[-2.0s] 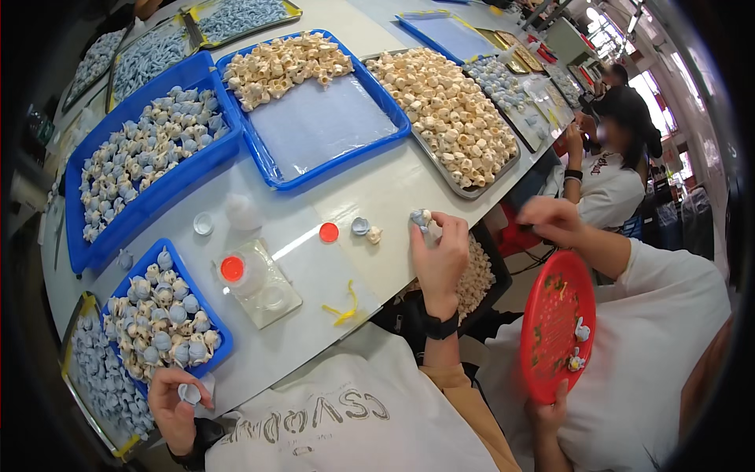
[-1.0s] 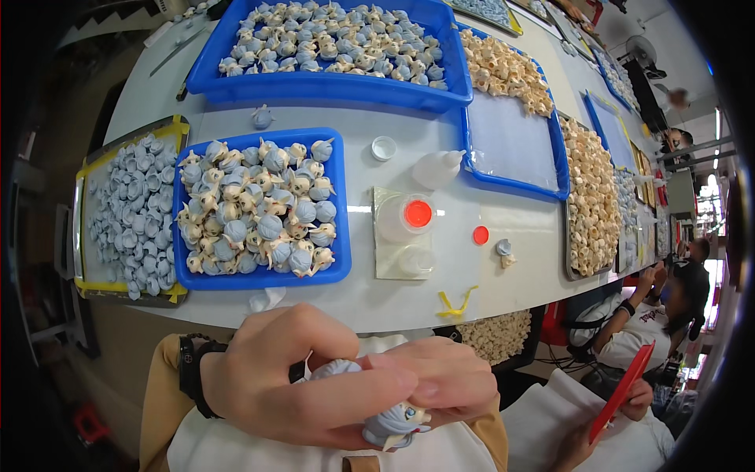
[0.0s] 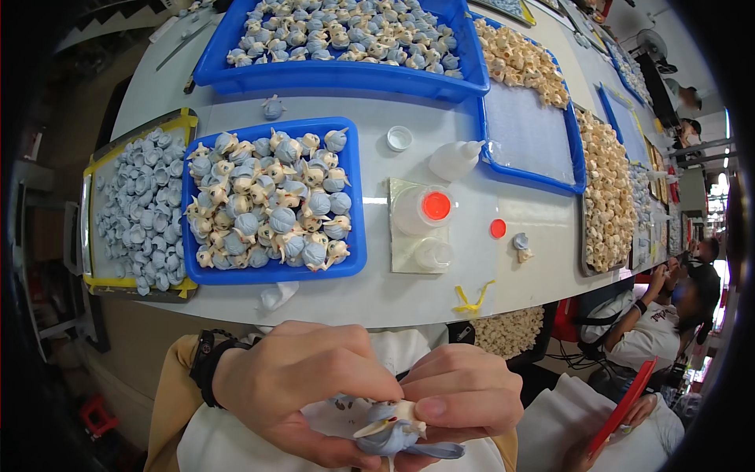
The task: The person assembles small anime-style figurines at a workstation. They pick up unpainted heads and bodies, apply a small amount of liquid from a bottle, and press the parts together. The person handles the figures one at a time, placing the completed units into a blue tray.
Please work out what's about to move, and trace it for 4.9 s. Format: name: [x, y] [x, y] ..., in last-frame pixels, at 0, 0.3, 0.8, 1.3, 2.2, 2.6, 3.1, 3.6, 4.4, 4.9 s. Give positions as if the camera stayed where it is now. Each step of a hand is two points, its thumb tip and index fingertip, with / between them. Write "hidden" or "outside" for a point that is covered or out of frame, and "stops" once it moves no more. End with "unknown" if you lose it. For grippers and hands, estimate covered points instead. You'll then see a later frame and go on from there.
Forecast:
figurine head with blue pigtails: [390, 428] [391, 424] [379, 426] [372, 427] [361, 440] [359, 442] [362, 441] stops
left hand: [377, 463]/[395, 391] [371, 465]/[391, 388] [349, 450]/[395, 402] [354, 411]/[375, 413] [342, 450]/[358, 430] [329, 463]/[352, 432] [329, 470]/[355, 431] [343, 465]/[355, 424] [339, 455]/[359, 421] [351, 466]/[363, 424]
right hand: [401, 436]/[421, 401] [402, 443]/[422, 397] [404, 453]/[427, 421] [383, 416]/[398, 408] [379, 424]/[388, 413] [385, 429]/[381, 417] [390, 440]/[394, 427] [391, 422]/[386, 417] [388, 417]/[384, 412] [388, 425]/[389, 417]

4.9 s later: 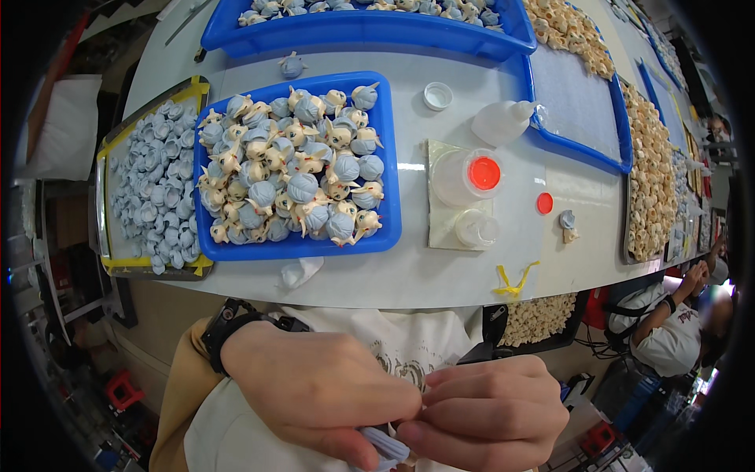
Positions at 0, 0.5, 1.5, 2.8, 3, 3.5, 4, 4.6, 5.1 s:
figurine head with blue pigtails: [386, 448] [392, 438] hidden [361, 407] [332, 417] [332, 426] [334, 423] [335, 428] [331, 430]
left hand: outside/[386, 427] [373, 466]/[396, 409] [391, 443]/[409, 404] [355, 440]/[370, 399] [306, 458]/[369, 412] [282, 466]/[373, 421] [313, 465]/[380, 415] [286, 468]/[356, 428] [280, 468]/[344, 433]
right hand: [415, 435]/[417, 433] [415, 400]/[414, 403] [415, 441]/[422, 412] [355, 444]/[367, 412] [339, 429]/[346, 398] [355, 443]/[354, 404] [342, 438]/[345, 403] [346, 406]/[341, 407] [342, 404]/[338, 408]

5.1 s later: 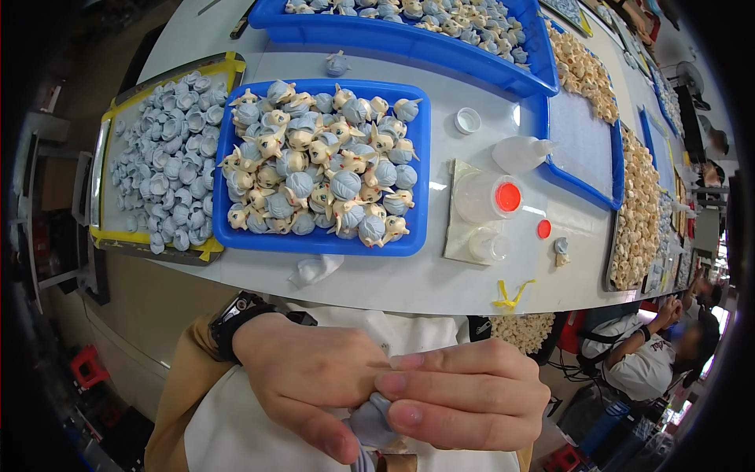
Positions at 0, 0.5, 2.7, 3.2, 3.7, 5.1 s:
figurine head with blue pigtails: [376, 422] [366, 400] hidden [400, 350] [235, 360] [368, 435]
black hand tool: hidden hidden [511, 430] [500, 444] [413, 341] [444, 439]
left hand: [320, 468]/[373, 429] [345, 429]/[405, 391] [382, 413]/[385, 355] [397, 393]/[414, 316] [240, 436]/[272, 331] [367, 446]/[384, 432]
right hand: [392, 395]/[396, 397] [404, 393]/[395, 375] [515, 465]/[441, 411] outside/[445, 416] [413, 372]/[361, 324] [449, 421]/[437, 392]

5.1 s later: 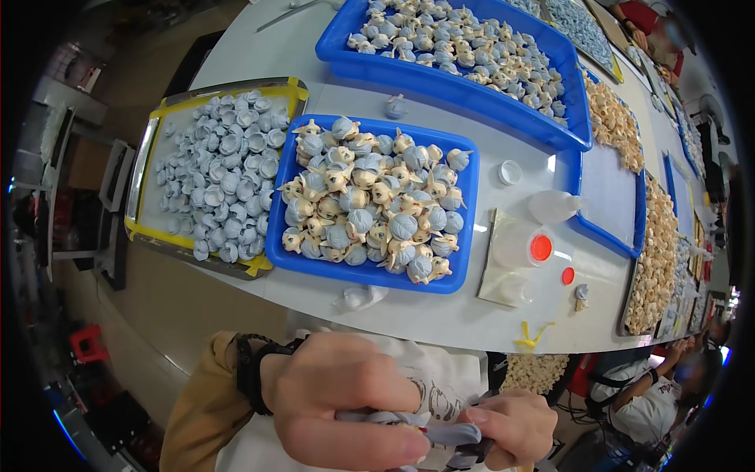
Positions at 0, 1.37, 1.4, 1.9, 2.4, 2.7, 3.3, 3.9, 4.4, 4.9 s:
figurine head with blue pigtails: [415, 441] [404, 443] [404, 444] [416, 443] [425, 443] [427, 438] stops
left hand: [410, 452]/[432, 437] [442, 464]/outside [446, 463]/outside [458, 452]/outside [357, 466]/[410, 430] [447, 451]/[468, 448] [452, 445]/[440, 427] [436, 450]/[422, 431] [440, 437]/[453, 465] [447, 444]/[427, 431]
right hand: [474, 438]/[470, 410] [438, 436]/[449, 425] [436, 436]/[447, 426] [435, 436]/[439, 425] [430, 439]/[434, 412] [438, 452]/[436, 414] [434, 447]/[446, 414] [439, 435]/[457, 420] [433, 445]/[445, 418] [435, 443]/[447, 410]

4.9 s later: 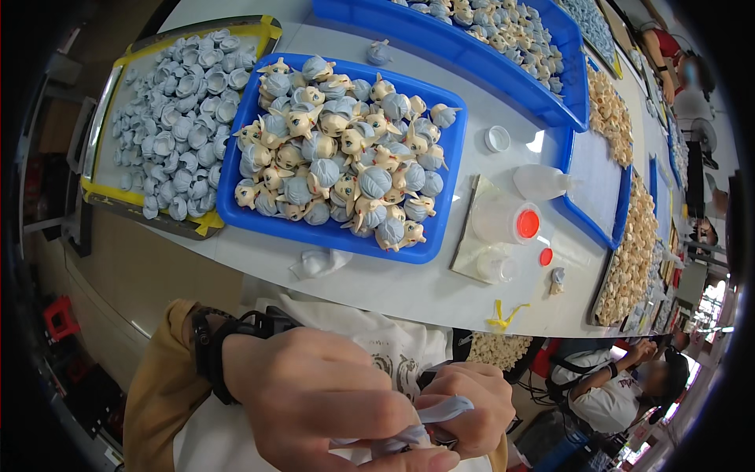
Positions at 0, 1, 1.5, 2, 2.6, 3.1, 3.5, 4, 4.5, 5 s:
figurine head with blue pigtails: [405, 438] [407, 436] [406, 429] [403, 428] [407, 372] [383, 377] [386, 371] [401, 379] [411, 422] [403, 432]
black hand tool: [442, 438] [446, 436] [444, 427] [442, 427] hidden hidden hidden hidden [428, 412] [436, 424]
left hand: [424, 447]/[400, 434] [427, 442]/[411, 433] [430, 441]/[423, 430] [430, 422]/[448, 450] [384, 394]/[416, 414] [370, 400]/[399, 418] [373, 388]/[399, 404] [374, 400]/[393, 410] [396, 424]/[426, 445] [406, 435]/[433, 464]
right hand: [404, 434]/[417, 398] [401, 423]/[417, 396] [410, 421]/[423, 393] [406, 419]/[424, 398] [403, 388]/[413, 388] [394, 396]/[402, 388] [395, 398]/[398, 384] [408, 400]/[412, 396] [410, 398]/[410, 390] [408, 403]/[417, 394]

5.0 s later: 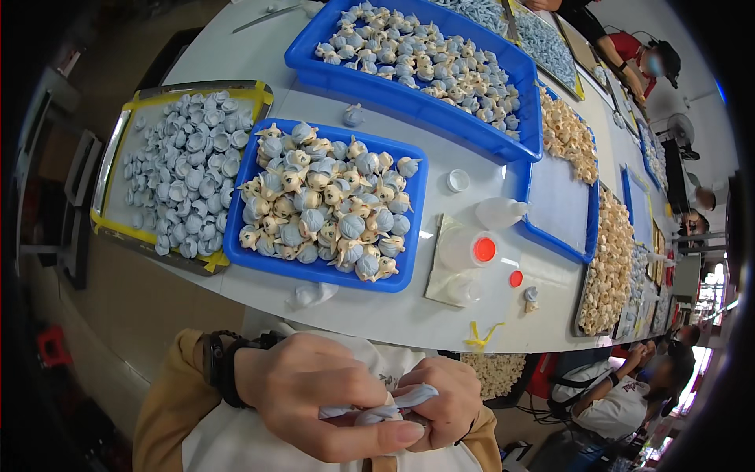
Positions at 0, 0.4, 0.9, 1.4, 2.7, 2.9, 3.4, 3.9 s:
figurine head with blue pigtails: [380, 414] [379, 413] [391, 382] [388, 376] hidden hidden hidden hidden
left hand: [386, 422]/[405, 436] [390, 424]/[405, 435] [381, 404]/[406, 410] [375, 394]/[408, 403] [375, 398]/[400, 404] [373, 405]/[402, 405] [368, 374]/[391, 372] [363, 333]/[387, 322]
right hand: [390, 403]/[396, 394] [382, 405]/[393, 393] [395, 400]/[399, 394] [393, 389]/[400, 380] [400, 395]/[404, 377] [404, 394]/[407, 376] [401, 375]/[397, 358] [398, 366]/[388, 341]

